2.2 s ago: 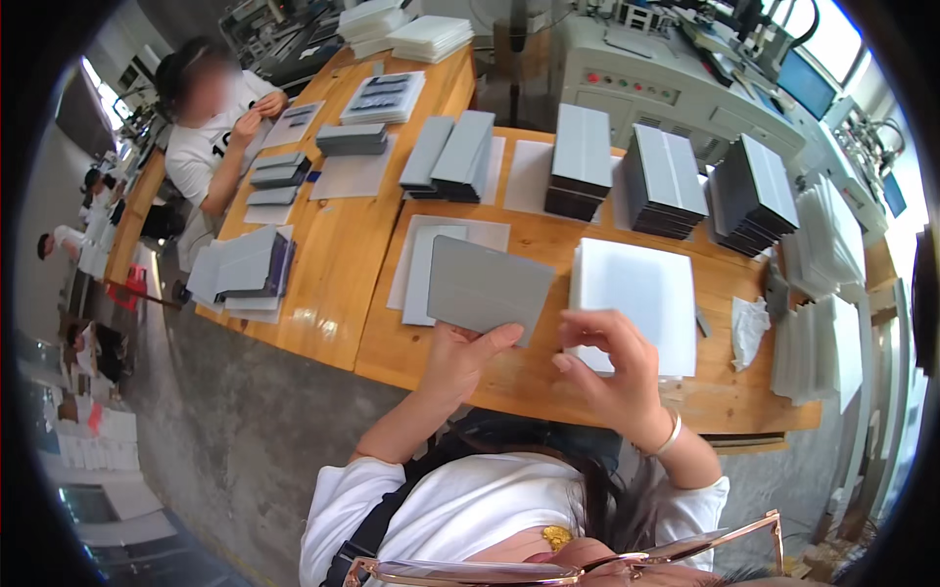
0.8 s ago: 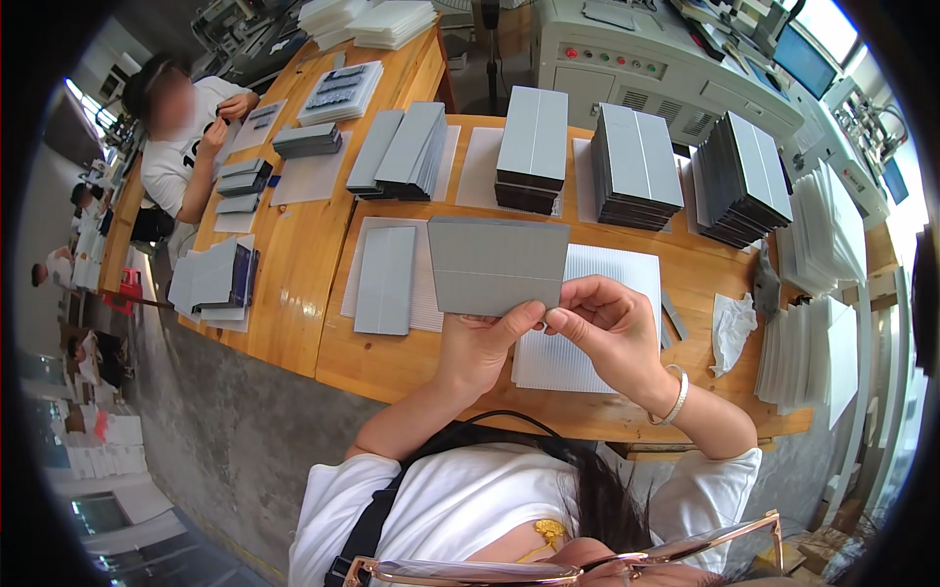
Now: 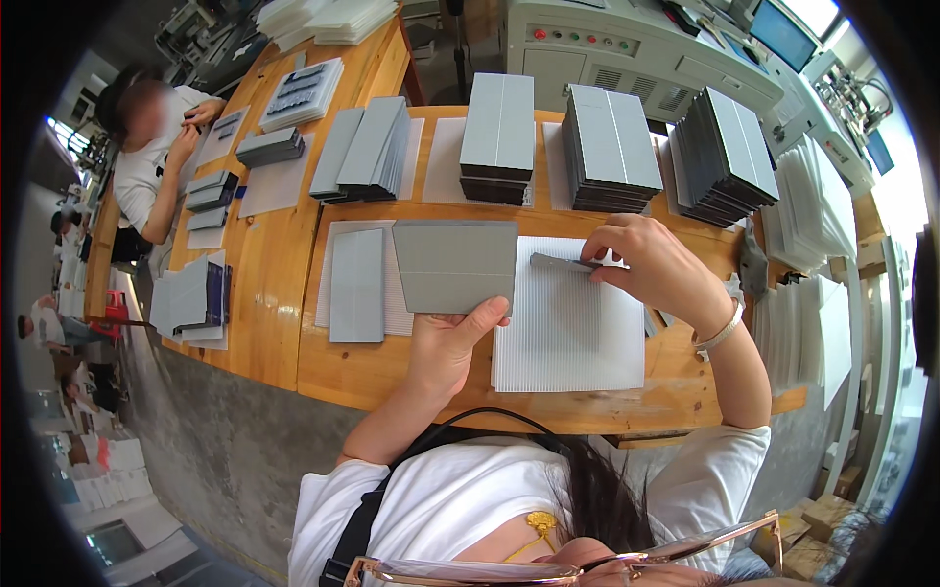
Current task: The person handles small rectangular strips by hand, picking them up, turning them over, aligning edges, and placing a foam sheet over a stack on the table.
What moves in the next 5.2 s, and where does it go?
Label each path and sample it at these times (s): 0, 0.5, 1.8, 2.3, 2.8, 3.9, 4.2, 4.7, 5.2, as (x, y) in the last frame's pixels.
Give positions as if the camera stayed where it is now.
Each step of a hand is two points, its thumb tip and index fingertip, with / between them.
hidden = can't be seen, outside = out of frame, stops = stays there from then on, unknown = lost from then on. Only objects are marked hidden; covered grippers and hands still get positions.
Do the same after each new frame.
left hand: (498, 301)/(492, 288) (504, 311)/(496, 285) (489, 308)/(480, 287) (496, 312)/(488, 289) (500, 316)/(495, 287) (484, 314)/(476, 295) (486, 311)/(480, 292) stops
right hand: (600, 278)/(596, 260) (545, 318)/(542, 272) (602, 289)/(603, 274) (567, 304)/(568, 269) (522, 317)/(521, 294) (592, 302)/(593, 284) (607, 296)/(606, 281) (596, 280)/(596, 271) (600, 290)/(605, 286)

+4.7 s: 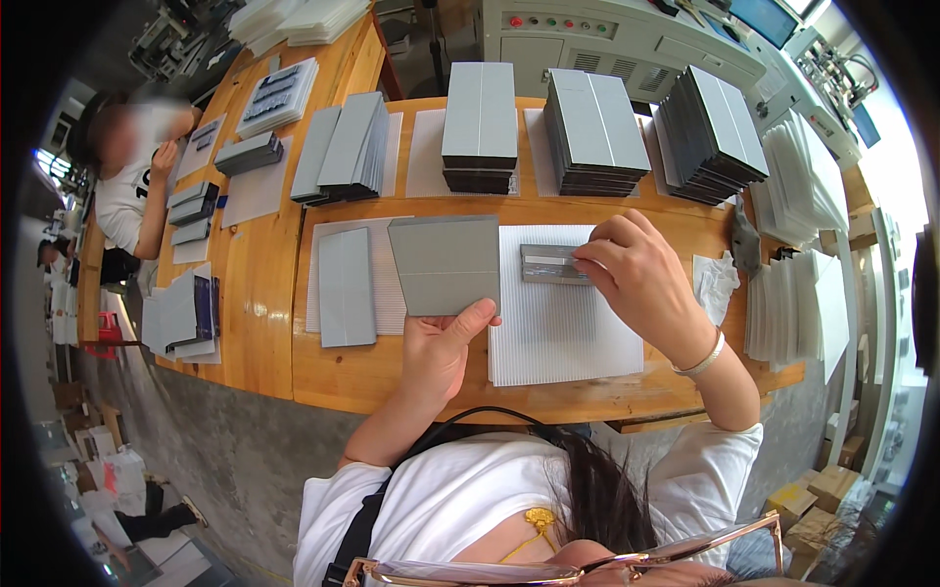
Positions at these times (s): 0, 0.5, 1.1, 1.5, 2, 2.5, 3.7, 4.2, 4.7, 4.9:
stack of gray solar cells: (446, 266) (445, 264) (476, 275) (460, 276) (465, 282) (468, 283) (445, 266) (464, 274) (471, 278) (478, 284)
left hand: (484, 306)/(477, 288) (484, 304)/(477, 288) (507, 318)/(499, 283) (493, 314)/(489, 280) (496, 318)/(491, 289) (498, 322)/(496, 294) (480, 306)/(477, 291) (498, 317)/(492, 287) (495, 315)/(489, 286) (498, 320)/(494, 292)
right hand: (588, 265)/(588, 257) (594, 276)/(598, 272) (520, 317)/(523, 282) (516, 315)/(515, 295) (519, 323)/(518, 301) (522, 326)/(519, 307) (580, 296)/(580, 269) (516, 325)/(513, 300) (520, 319)/(518, 298) (523, 322)/(520, 304)

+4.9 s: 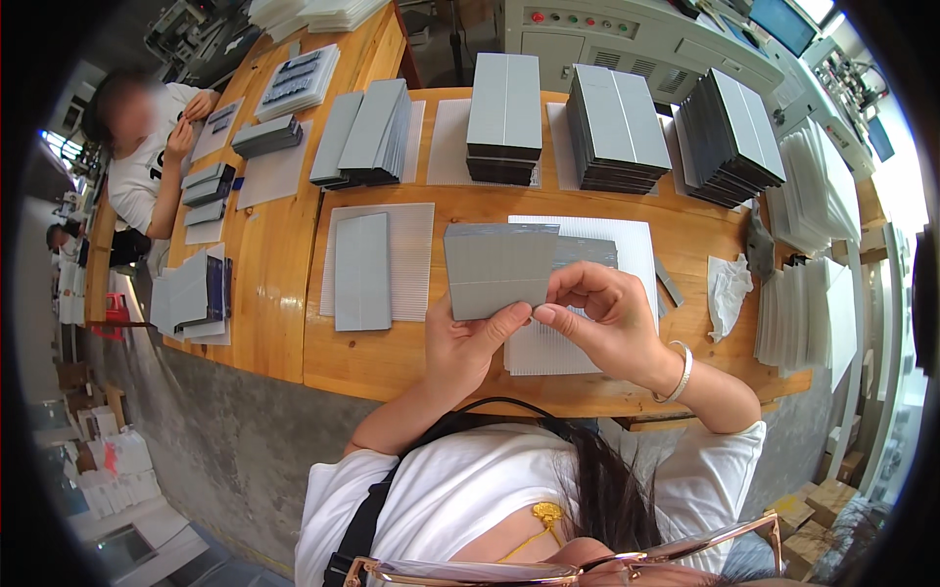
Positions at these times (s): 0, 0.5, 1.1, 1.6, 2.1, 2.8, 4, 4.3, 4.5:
stack of gray solar cells: (499, 271) (503, 272) (479, 255) (484, 255) (497, 262) (505, 276) (482, 261) (498, 273) (505, 281)
left hand: (518, 309)/(515, 281) (520, 312)/(522, 287) (499, 294)/(502, 280) (506, 295)/(506, 280) (519, 302)/(518, 278) (522, 310)/(520, 284) (504, 294)/(503, 274) (520, 306)/(517, 280) (529, 316)/(525, 285)
right hand: (543, 312)/(541, 293) (552, 317)/(548, 300) (623, 296)/(622, 282) (599, 291)/(602, 279) (540, 316)/(542, 285) (552, 316)/(549, 300) (625, 287)/(628, 271) (570, 321)/(574, 286) (548, 327)/(550, 298)

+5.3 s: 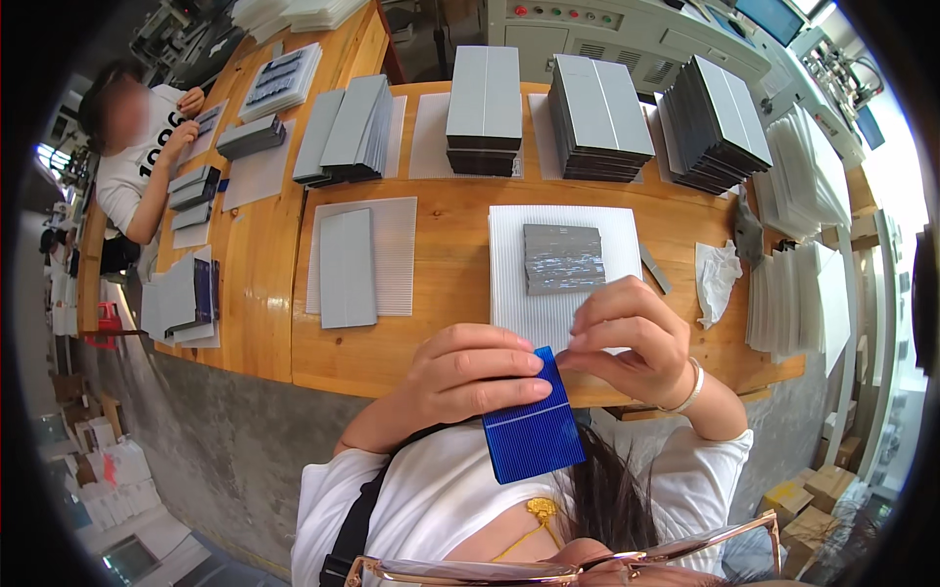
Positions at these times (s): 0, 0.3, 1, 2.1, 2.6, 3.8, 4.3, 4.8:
stack of gray solar cells: (530, 423) (530, 437) (511, 309) (517, 285) (496, 279) (489, 277) (496, 272) (478, 270)
left hand: (532, 397)/(545, 383) (533, 407)/(548, 407) (536, 343)/(538, 310) (537, 325)/(538, 297) (527, 317)/(524, 295) (514, 309)/(512, 278) (517, 311)/(507, 267) (503, 308)/(495, 267)
right hand: (567, 356)/(579, 339) (586, 416)/(595, 399) (557, 345)/(564, 319) (559, 326)/(557, 305) (572, 308)/(567, 285) (537, 325)/(535, 279) (538, 314)/(534, 285) (562, 306)/(560, 282)

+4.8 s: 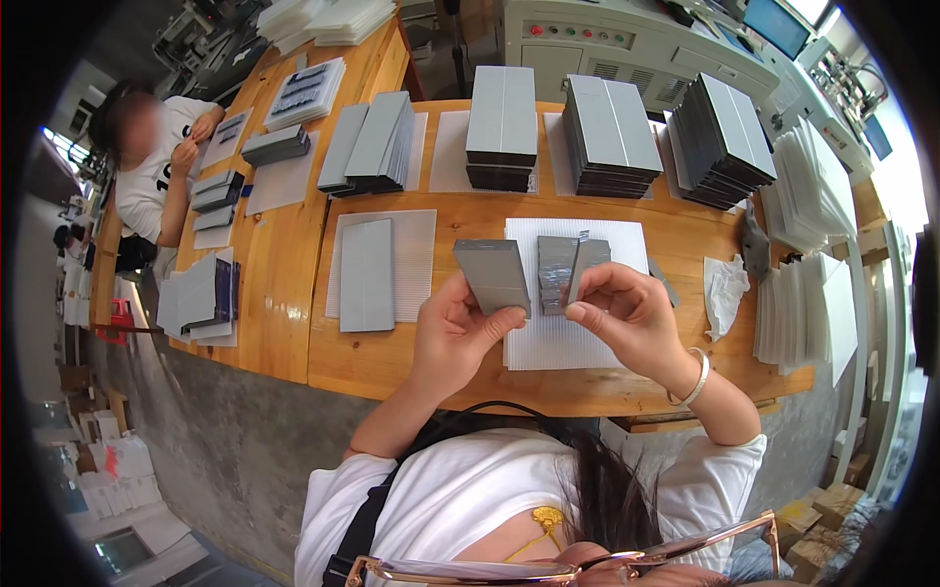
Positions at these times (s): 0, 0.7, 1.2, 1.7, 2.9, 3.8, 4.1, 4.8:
stack of gray solar cells: (493, 277) (488, 265) (528, 273) (518, 279) (527, 225) (512, 234) (477, 242) (425, 308)
narrow gray cell strips: (577, 269) (567, 311) (590, 302) (578, 301) hidden hidden hidden hidden
left hand: (516, 314)/(510, 275) (512, 301)/(504, 265) (542, 309)/(530, 268) (534, 314)/(528, 276) (555, 257)/(549, 232) (540, 266)/(534, 241) (506, 276)/(500, 250) (449, 335)/(439, 311)
right hand: (572, 312)/(570, 290) (592, 325)/(591, 300) (590, 316)/(597, 294) (585, 307)/(593, 290) (643, 232)/(621, 189) (580, 306)/(585, 235) (587, 330)/(589, 277) (512, 401)/(517, 356)

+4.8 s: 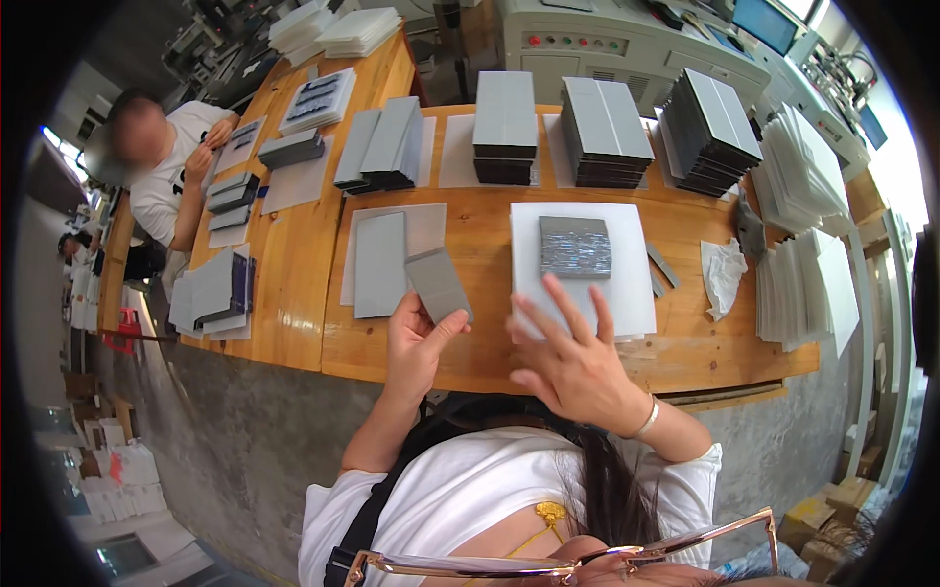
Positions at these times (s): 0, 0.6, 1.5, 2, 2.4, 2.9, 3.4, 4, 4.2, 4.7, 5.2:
stack of gray solar cells: (438, 286) (430, 350) (448, 351) (450, 352) (420, 310) (506, 277) (521, 260) (534, 261) (526, 262) (496, 255) (507, 260)
narrow gray cell strips: hidden hidden hidden hidden hidden hidden hidden hidden (571, 255) (573, 284) (572, 282)
left hand: (460, 311)/(451, 290) (433, 364)/(421, 348) (442, 357)/(431, 343) (442, 360)/(434, 348) (431, 342)/(428, 314) (517, 311)/(513, 270) (531, 295)/(525, 256) (544, 297)/(540, 259) (541, 299)/(537, 254) (514, 289)/(507, 250) (524, 293)/(517, 254)
right hand: (522, 375)/(526, 330) (446, 369)/(434, 325) (449, 361)/(442, 322) (445, 363)/(441, 325) (485, 396)/(478, 384) (531, 321)/(540, 291) (549, 298)/(554, 276) (564, 300)/(561, 285) (574, 296)/(571, 280) (613, 294)/(610, 281) (592, 293)/(591, 271)

